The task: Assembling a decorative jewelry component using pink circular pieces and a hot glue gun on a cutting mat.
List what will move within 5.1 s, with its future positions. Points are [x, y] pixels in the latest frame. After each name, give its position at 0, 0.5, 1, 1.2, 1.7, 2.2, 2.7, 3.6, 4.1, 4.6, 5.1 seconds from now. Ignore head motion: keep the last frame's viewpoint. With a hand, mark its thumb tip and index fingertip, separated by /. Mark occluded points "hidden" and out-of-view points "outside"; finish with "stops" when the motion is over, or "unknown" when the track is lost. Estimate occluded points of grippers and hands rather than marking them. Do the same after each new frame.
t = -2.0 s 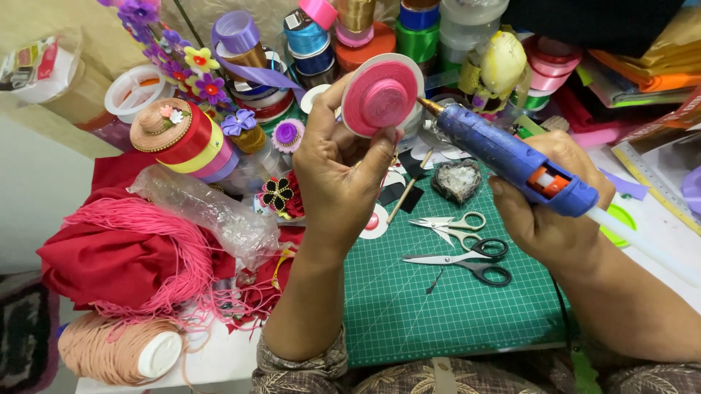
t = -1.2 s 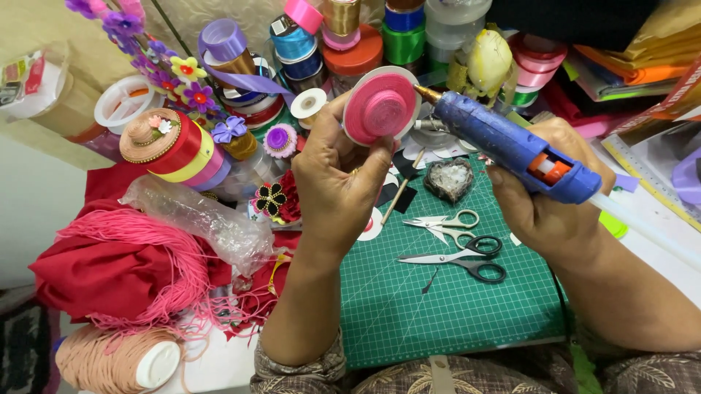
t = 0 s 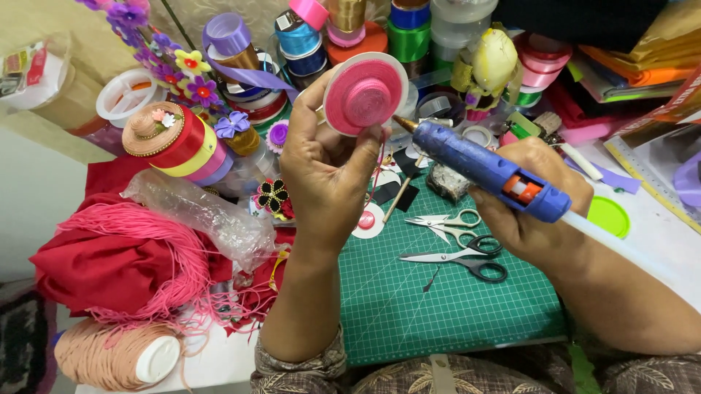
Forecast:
pink miniature hat with white rim: [366, 94] [337, 89] [339, 86] [339, 87] [347, 89] [385, 107] [394, 114] [405, 90] [397, 89] [402, 98] [409, 105]
blue hot glue gun: [489, 171] [507, 169] [498, 175] [498, 175] [498, 175] hidden hidden hidden hidden hidden hidden
thin pink cord: [378, 166] [378, 166] [378, 166] [378, 166] [379, 147] [425, 184] [425, 187] [431, 179] [427, 179] [430, 171] [433, 168]
left hand: [382, 125]/[344, 73] [354, 118]/[321, 82] [358, 117]/[312, 70] [357, 117]/[308, 67] [363, 120]/[316, 64] [392, 143]/[353, 70] [395, 147]/[355, 69] [423, 132]/[357, 67] [415, 131]/[336, 58] [417, 136]/[333, 59] [418, 146]/[382, 76]
right hand: [478, 187]/[488, 170] [504, 186]/[511, 192] [533, 178]/[541, 126] [638, 157]/[695, 128] [379, 175]/[380, 145] [429, 132]/[432, 129] [429, 131]/[429, 130] [440, 112]/[440, 117] [438, 118]/[439, 119] [450, 108]/[451, 115] [446, 106]/[451, 108]

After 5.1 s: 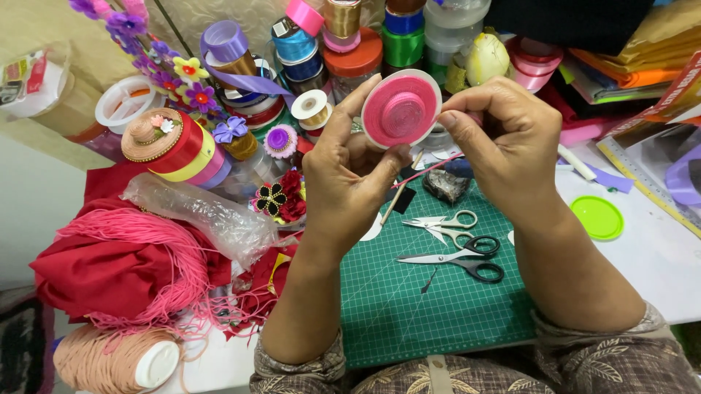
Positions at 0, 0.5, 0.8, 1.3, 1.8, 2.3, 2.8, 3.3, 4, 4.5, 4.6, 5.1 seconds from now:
pink miniature hat with white rim: [402, 108] [402, 114] [416, 101] [420, 102] [401, 108] [396, 113] [389, 117] [372, 107] [388, 124] [394, 130] [394, 130] [413, 106]
thin pink cord: [427, 170] [422, 181] [427, 173] [425, 180] [423, 184] [422, 187] [420, 188] [414, 192] [422, 188] [424, 187] [425, 187] [426, 181]
left hand: [412, 149]/[375, 81] [408, 155]/[368, 77] [419, 145]/[354, 65] [412, 161]/[356, 59] [424, 146]/[338, 69] [426, 141]/[335, 68] [418, 141]/[322, 66] [395, 130]/[276, 68] [390, 161]/[307, 61] [395, 165]/[319, 59] [395, 165]/[321, 61] [413, 155]/[321, 62]
right hand: [439, 109]/[443, 111] [439, 118]/[439, 127] [455, 108]/[452, 114] [457, 109]/[453, 117] [438, 118]/[436, 131] [435, 124]/[433, 133] [424, 133]/[425, 137] [413, 153]/[416, 149] [427, 141]/[426, 139] [428, 138]/[428, 137] [429, 138]/[429, 137] [447, 118]/[448, 122]

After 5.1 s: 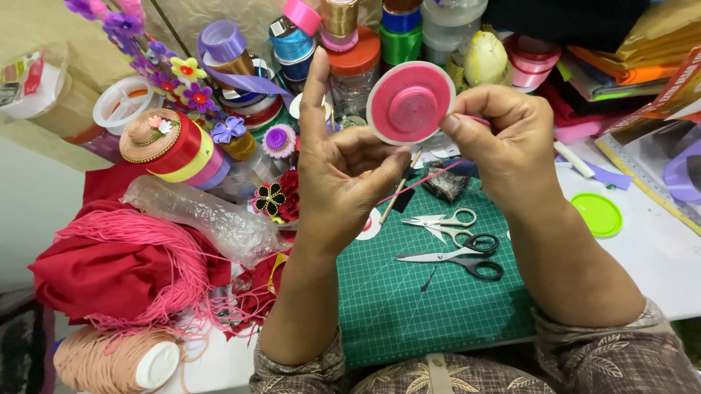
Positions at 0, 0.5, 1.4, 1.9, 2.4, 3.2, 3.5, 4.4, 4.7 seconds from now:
pink miniature hat with white rim: [411, 104] [405, 108] [390, 115] [388, 123] [400, 102] [406, 97] stops
left hand: [411, 153]/[318, 61] [416, 144]/[325, 66] [420, 141]/[326, 66] [407, 155]/[328, 62] [424, 142]/[331, 70] [420, 145]/[326, 65] [411, 138]/[319, 68] stops
right hand: [445, 116]/[446, 120] [436, 120]/[438, 124] [421, 130]/[421, 130] [425, 135]/[423, 132] [432, 120]/[434, 128] [426, 126]/[431, 132] [420, 132]/[424, 136] [426, 123]/[431, 133] [430, 122]/[438, 137]

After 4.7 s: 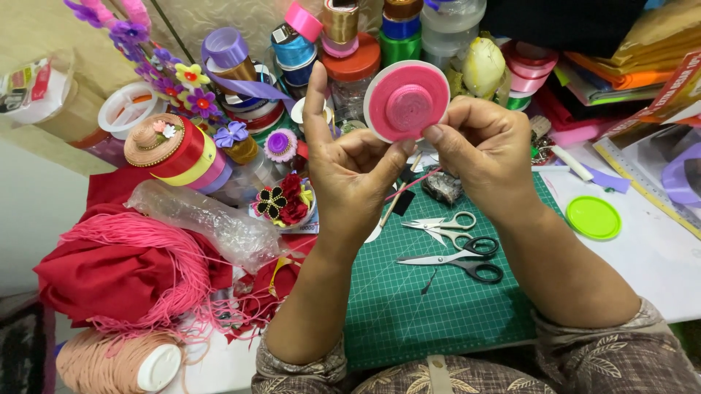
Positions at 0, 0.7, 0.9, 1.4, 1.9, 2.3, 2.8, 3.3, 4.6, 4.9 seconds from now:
pink miniature hat with white rim: [406, 102] [388, 95] [389, 94] [402, 98] [402, 98] [429, 110] [437, 116] [436, 114] [404, 102] [393, 95]
blue hot glue gun: hidden hidden [488, 177] [493, 174] [558, 185] [534, 221] [532, 223] [531, 221] [526, 157] [499, 172]
thin pink cord: [416, 181] [401, 177] stops
left hand: [412, 142]/[316, 71] [396, 135]/[302, 73] [398, 135]/[303, 70] [407, 140]/[312, 69] [410, 142]/[312, 68] [433, 152]/[334, 74] [436, 155]/[337, 80] [436, 153]/[336, 79] [410, 143]/[300, 74] [400, 132]/[292, 69]
right hand: [428, 126]/[435, 141] [425, 206]/[412, 192] [569, 204]/[571, 187] [506, 206]/[514, 179] [537, 200]/[531, 194] [511, 234]/[513, 223] [509, 237]/[517, 223] [511, 234]/[517, 222] [515, 175]/[519, 170] [493, 188]/[491, 185]

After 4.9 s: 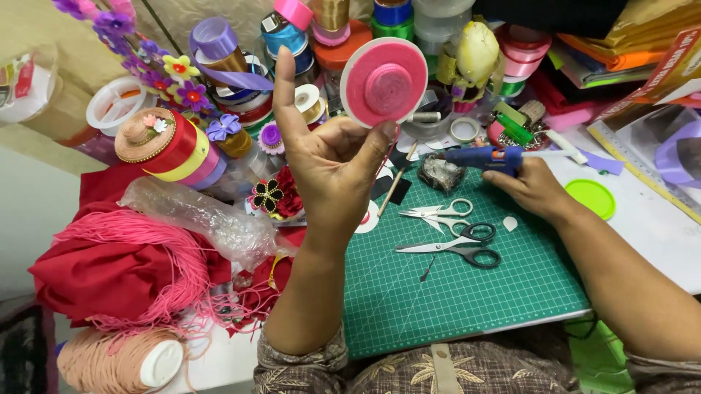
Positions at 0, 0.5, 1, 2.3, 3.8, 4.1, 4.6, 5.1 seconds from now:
pink miniature hat with white rim: [384, 83] [369, 81] [367, 83] [401, 104] [407, 81] [398, 89] [392, 93] [403, 90]
thin pink cord: [388, 156] [388, 156] [384, 138] [418, 177] [414, 167] stops
left hand: [392, 120]/[282, 59] [380, 121]/[269, 60] [380, 126]/[266, 62] [398, 144]/[305, 61] [418, 135]/[324, 61] [412, 126]/[316, 66] [394, 138]/[305, 58] [405, 133]/[308, 59]
right hand: [487, 176]/[486, 172] [646, 159]/[672, 122] [378, 158]/[378, 144] [426, 129]/[429, 128] [427, 108]/[427, 117] [418, 117]/[420, 124] [422, 129]/[419, 123] [426, 118]/[424, 118]

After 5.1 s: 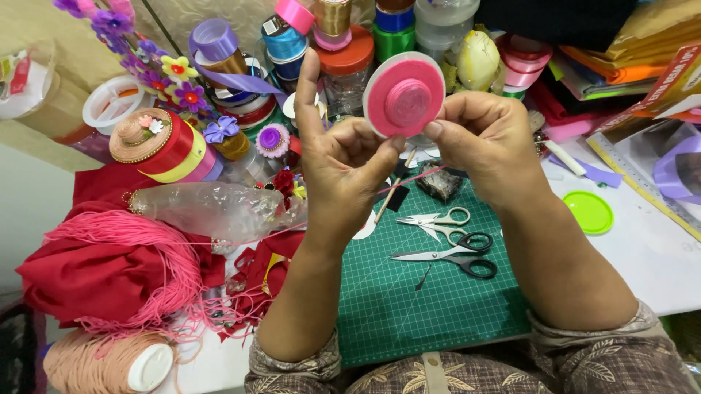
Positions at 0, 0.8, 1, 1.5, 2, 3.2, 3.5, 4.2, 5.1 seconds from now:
pink miniature hat with white rim: [404, 95] [400, 93] [396, 95] [399, 102] [424, 77] [404, 94] [409, 92] [396, 96] [401, 99]
left hand: [405, 139]/[308, 61] [409, 130]/[310, 70] [400, 128]/[293, 66] [402, 135]/[300, 64] [386, 126]/[289, 61] [408, 136]/[330, 70] [412, 135]/[332, 66] [402, 134]/[308, 65] [400, 139]/[322, 62]
right hand: [427, 124]/[425, 124] [417, 124]/[419, 130] [416, 130]/[420, 131] [421, 128]/[425, 130] [446, 108]/[445, 115] [426, 122]/[428, 129] [425, 123]/[431, 137] [422, 123]/[424, 129] [427, 123]/[429, 129]

